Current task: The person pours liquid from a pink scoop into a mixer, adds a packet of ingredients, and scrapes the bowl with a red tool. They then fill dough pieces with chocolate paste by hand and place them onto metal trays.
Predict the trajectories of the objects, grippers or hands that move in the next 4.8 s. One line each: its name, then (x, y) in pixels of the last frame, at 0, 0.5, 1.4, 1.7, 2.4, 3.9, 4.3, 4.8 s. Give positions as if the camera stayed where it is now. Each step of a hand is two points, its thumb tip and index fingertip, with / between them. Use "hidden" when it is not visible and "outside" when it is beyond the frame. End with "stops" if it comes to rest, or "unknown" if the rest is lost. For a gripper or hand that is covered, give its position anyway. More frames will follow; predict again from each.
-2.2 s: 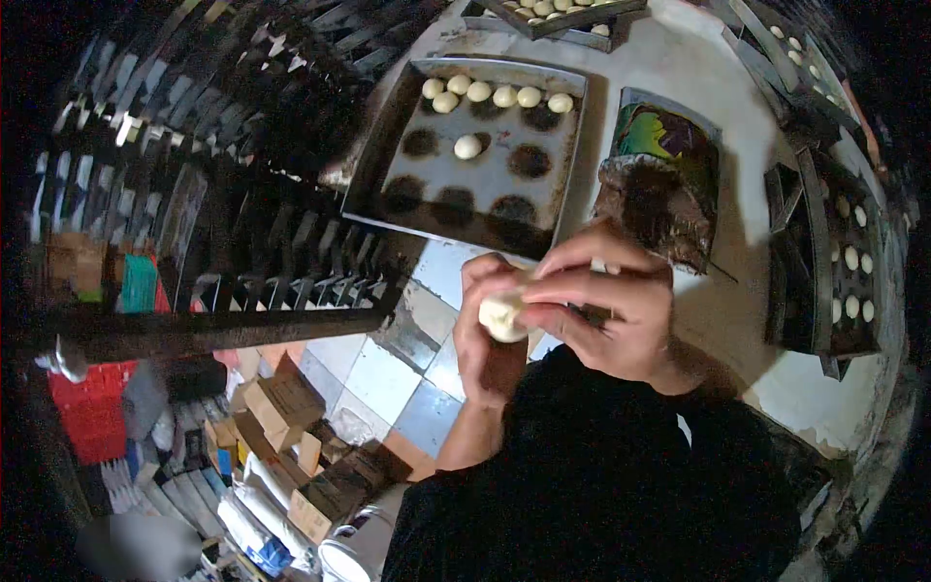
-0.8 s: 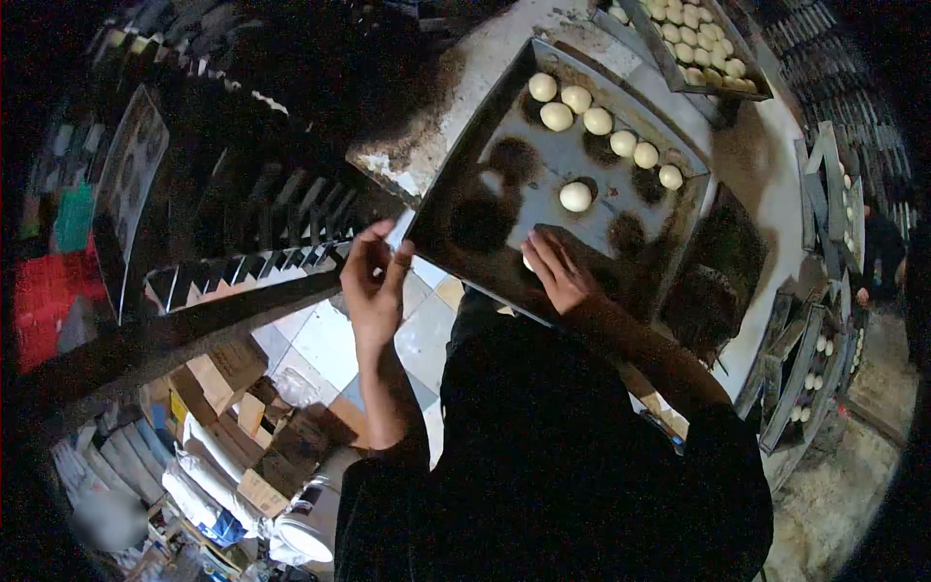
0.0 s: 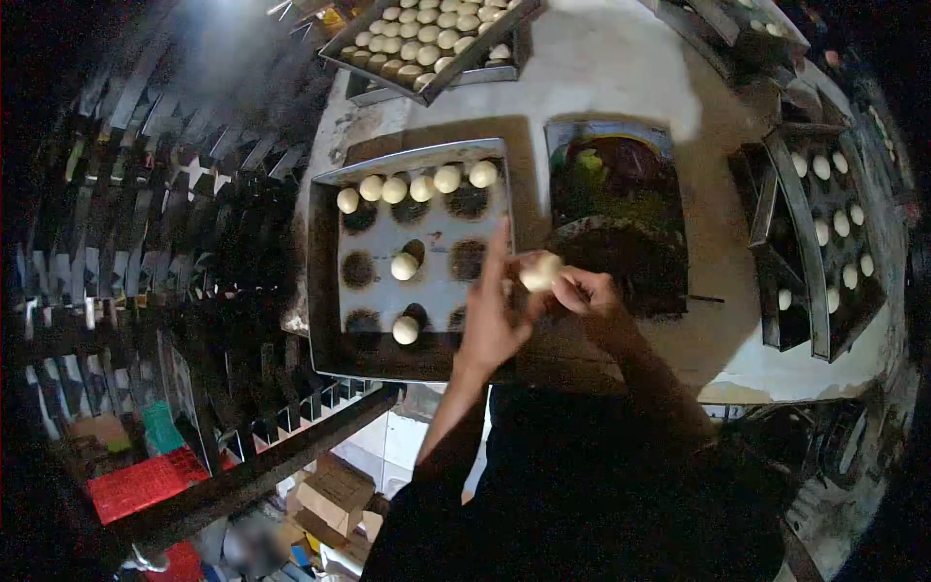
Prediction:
dough ball: (541, 272) (566, 373) (565, 412) (540, 378) (618, 308) (476, 496) (481, 415) hidden
thin metal spreading utensil: (701, 297) (701, 297) (701, 297) (662, 295) (656, 305) (696, 299) stops
left hand: (545, 293)/(505, 224) (584, 443)/(544, 411) (549, 448)/(564, 436) (537, 397)/(541, 378) (612, 315)/(626, 303) (429, 552)/(473, 517) (535, 472)/(434, 351) (464, 322)/(460, 311)
right hand: (552, 287)/(547, 264) (587, 431)/(576, 407) (706, 314)/(703, 294) (680, 315)/(664, 295) (694, 318)/(680, 299) (471, 538)/(464, 517) (510, 431)/(500, 427) (408, 348)/(394, 327)

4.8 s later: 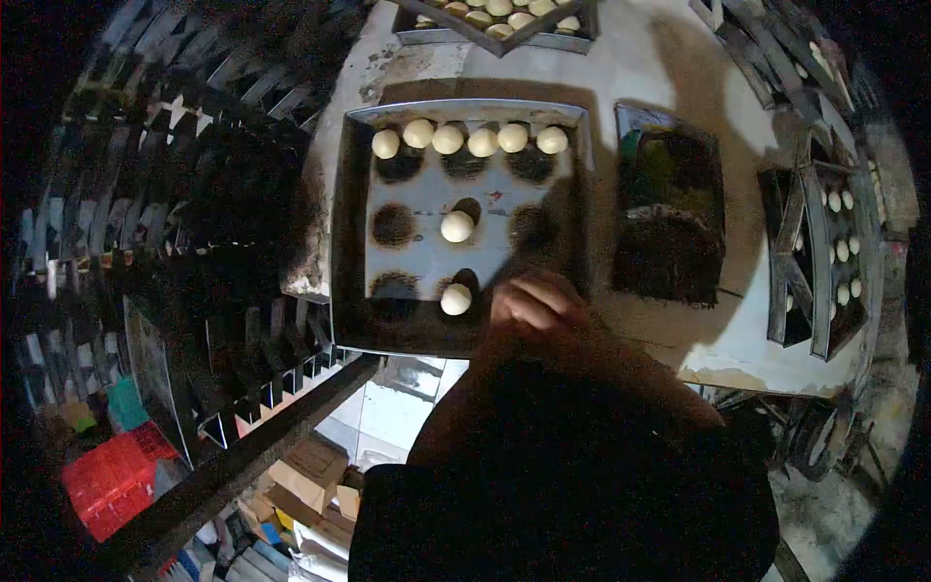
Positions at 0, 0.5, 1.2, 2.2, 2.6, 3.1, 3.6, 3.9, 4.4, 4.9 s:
dough ball: (448, 140) (448, 140) (634, 245) (644, 434) (618, 391) (640, 334) (696, 289) (685, 301) (599, 485) (576, 513)
thin metal spreading utensil: (726, 292) (726, 292) (726, 292) (726, 292) (726, 292) (726, 274) (723, 288) (722, 288) (728, 298) (728, 298)
left hand: (545, 296)/(538, 283) (405, 209)/(406, 195) (676, 273)/(650, 196) (639, 463)/(652, 448) (629, 415)/(634, 395) (665, 341)/(651, 316) (709, 287)/(711, 276) (704, 317)/(704, 291) (623, 531)/(586, 493) (604, 515)/(567, 533)
right hand: (516, 325)/(511, 300) (504, 249)/(497, 204) (662, 265)/(649, 236) (673, 416)/(657, 408) (729, 308)/(728, 290) (742, 291)/(735, 274) (747, 301)/(740, 291) (734, 303)/(735, 287) (638, 520)/(645, 520) (595, 545)/(597, 544)

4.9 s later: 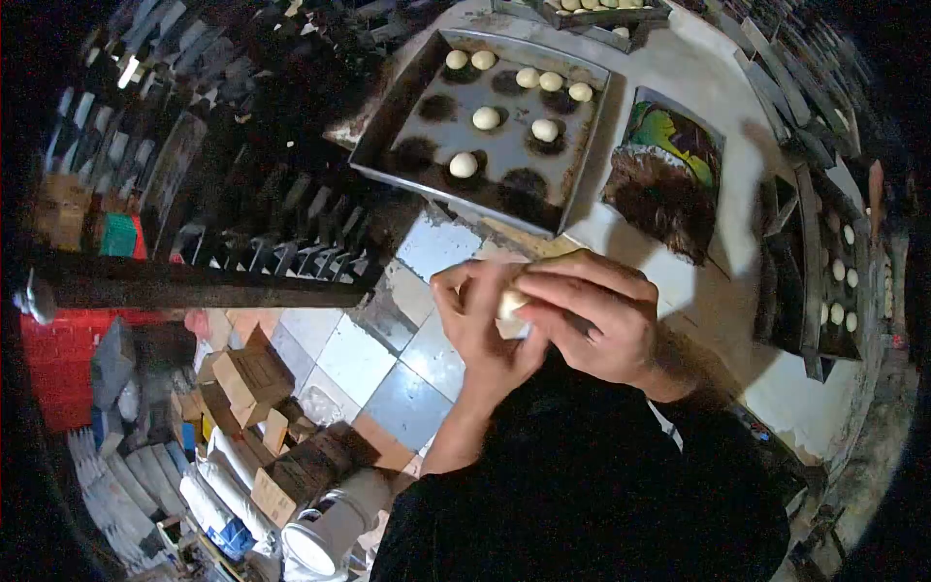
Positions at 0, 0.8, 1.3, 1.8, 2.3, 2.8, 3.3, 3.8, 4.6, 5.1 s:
dough ball: (511, 306) (464, 127) (381, 154) (397, 152) (410, 150) stops
dough ball: (457, 60) (457, 60) (457, 60) (457, 60) (525, 43) (594, 109) (533, 296) (611, 261) (680, 228) (632, 233)
thin metal spreading utensil: (716, 266) (716, 266) (716, 266) (716, 266) (716, 266) (716, 266) (716, 266) (716, 266) (697, 247) (710, 276)
left hand: (546, 301)/(494, 247) (522, 86)/(499, 87) (371, 185)/(372, 168) (402, 93)/(402, 84) (532, 64)/(524, 39) (595, 122)/(578, 91) (541, 297)/(554, 294) (608, 255)/(617, 247) (682, 212)/(688, 209) (660, 255)/(637, 212)
right hand: (526, 315)/(530, 282) (507, 137)/(496, 126) (373, 140)/(369, 134) (419, 109)/(419, 80) (624, 120)/(624, 110) (611, 111)/(610, 75) (560, 254)/(542, 250) (712, 270)/(717, 249) (722, 267)/(719, 243) (668, 261)/(672, 234)

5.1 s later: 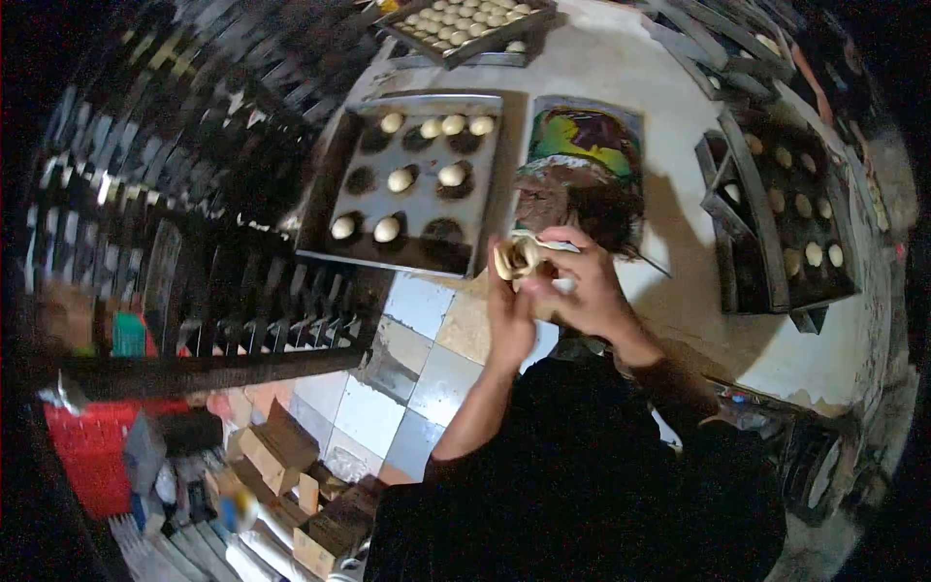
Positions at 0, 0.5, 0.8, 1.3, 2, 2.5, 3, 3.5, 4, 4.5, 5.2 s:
dough ball: (516, 258) (381, 416) (375, 369) (365, 235) (340, 235) (347, 202) (354, 175) stops
dough ball: (391, 122) (391, 122) (391, 122) (391, 122) (391, 122) (391, 122) (397, 120) (455, 132) (424, 270) (496, 333) (530, 228)
thin metal spreading utensil: (652, 263) (652, 263) (652, 263) (652, 263) (652, 263) (652, 263) (652, 263) (652, 263) (652, 263) (652, 263) (612, 226)
left hand: (531, 275)/(506, 239) (372, 432)/(358, 409) (378, 380)/(346, 347) (341, 217)/(326, 191) (337, 220)/(334, 214) (267, 204)/(261, 198) (400, 125)/(389, 122) (454, 150)/(438, 113) (432, 271)/(438, 251) (472, 321)/(493, 320) (517, 222)/(524, 213)
right hand: (534, 280)/(536, 251) (367, 430)/(369, 405) (347, 397)/(338, 369) (364, 223)/(348, 198) (294, 216)/(288, 206) (345, 204)/(349, 179) (407, 162)/(410, 153) (459, 141)/(457, 113) (432, 251)/(433, 242) (559, 270)/(558, 267) (626, 235)/(618, 223)

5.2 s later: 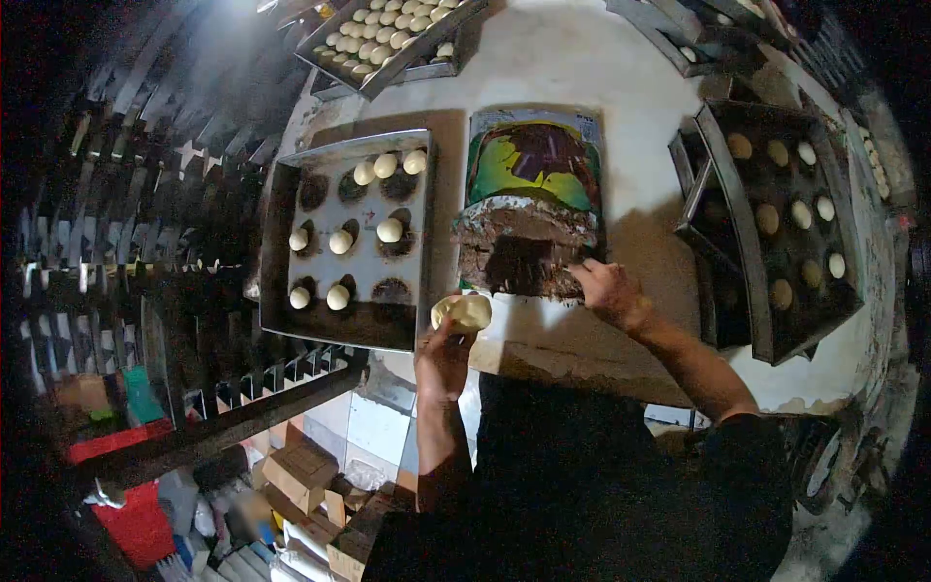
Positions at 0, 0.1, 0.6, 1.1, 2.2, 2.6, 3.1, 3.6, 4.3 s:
metal baking tray: (346, 240) (346, 240) (346, 240) (346, 240) (346, 240) (346, 240) (346, 240) (369, 240) (410, 236)
dough ball: (461, 313) (471, 304) (501, 291) (370, 436) (364, 408) (348, 348) (343, 311) (829, 312) (829, 312)
thin metal spreading utensil: (567, 269) (580, 282) (603, 282) (608, 299) stops
left hand: (442, 317)/(453, 296) (452, 308)/(464, 293) (476, 293)/(495, 281) (399, 462)/(341, 426) (399, 433)/(337, 378) (383, 324)/(366, 322) (330, 363)/(325, 334) (263, 314)/(257, 308) (270, 333)/(272, 314)
right hand: (583, 282)/(574, 267) (588, 285)/(585, 282) (618, 303)/(611, 278) (373, 460)/(368, 443) (396, 428)/(366, 420) (383, 340)/(374, 330) (341, 319)/(336, 299) (334, 295)/(326, 269) (545, 352)/(564, 341)

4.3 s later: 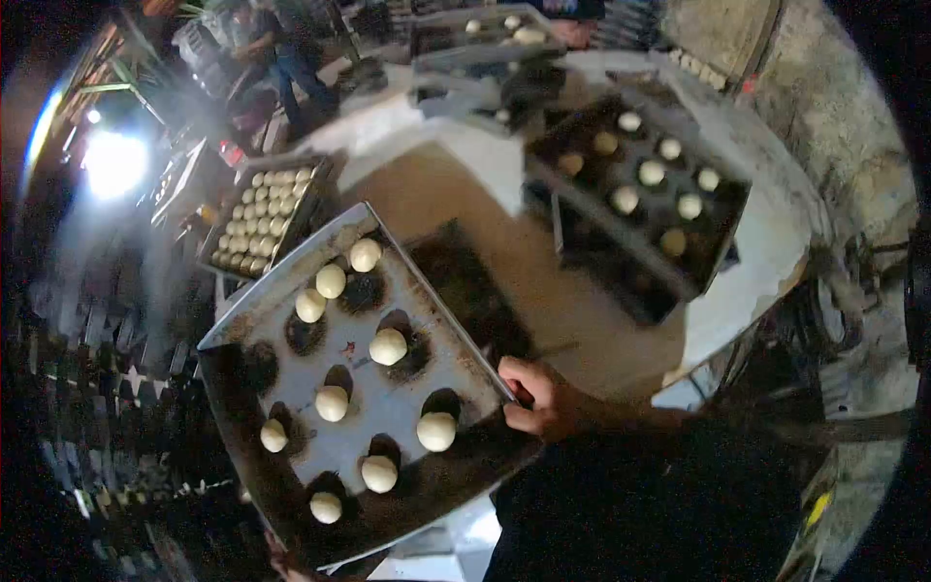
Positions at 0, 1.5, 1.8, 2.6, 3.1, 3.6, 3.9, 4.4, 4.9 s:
metal baking tray: (364, 390) (653, 175) (654, 174) (653, 180) (654, 181) (655, 176) (655, 175) (653, 174) (644, 163)
dough ball: (378, 473) (671, 215) (673, 220) (676, 213) (676, 213) (676, 213) (676, 213) (676, 213) hidden
dough ball: (387, 346) (387, 346) (387, 346) (387, 346) (686, 130) (672, 125) (678, 130) hidden hidden
left hand: (286, 514)/(280, 498) (602, 220)/(567, 204) (599, 215)/(565, 202) (596, 218)/(556, 206) (602, 213)/(563, 200) (600, 207)/(568, 195) (601, 218)/(568, 203) (593, 228)/(574, 204) (562, 340)/(551, 333)
right hand: (507, 411)/(515, 394) (661, 231)/(656, 218) (662, 235)/(654, 223) (687, 242)/(665, 186) (694, 148)/(699, 147) (682, 149)/(686, 146) (692, 153)/(694, 147) (693, 146)/(699, 132) (662, 218)/(631, 185)

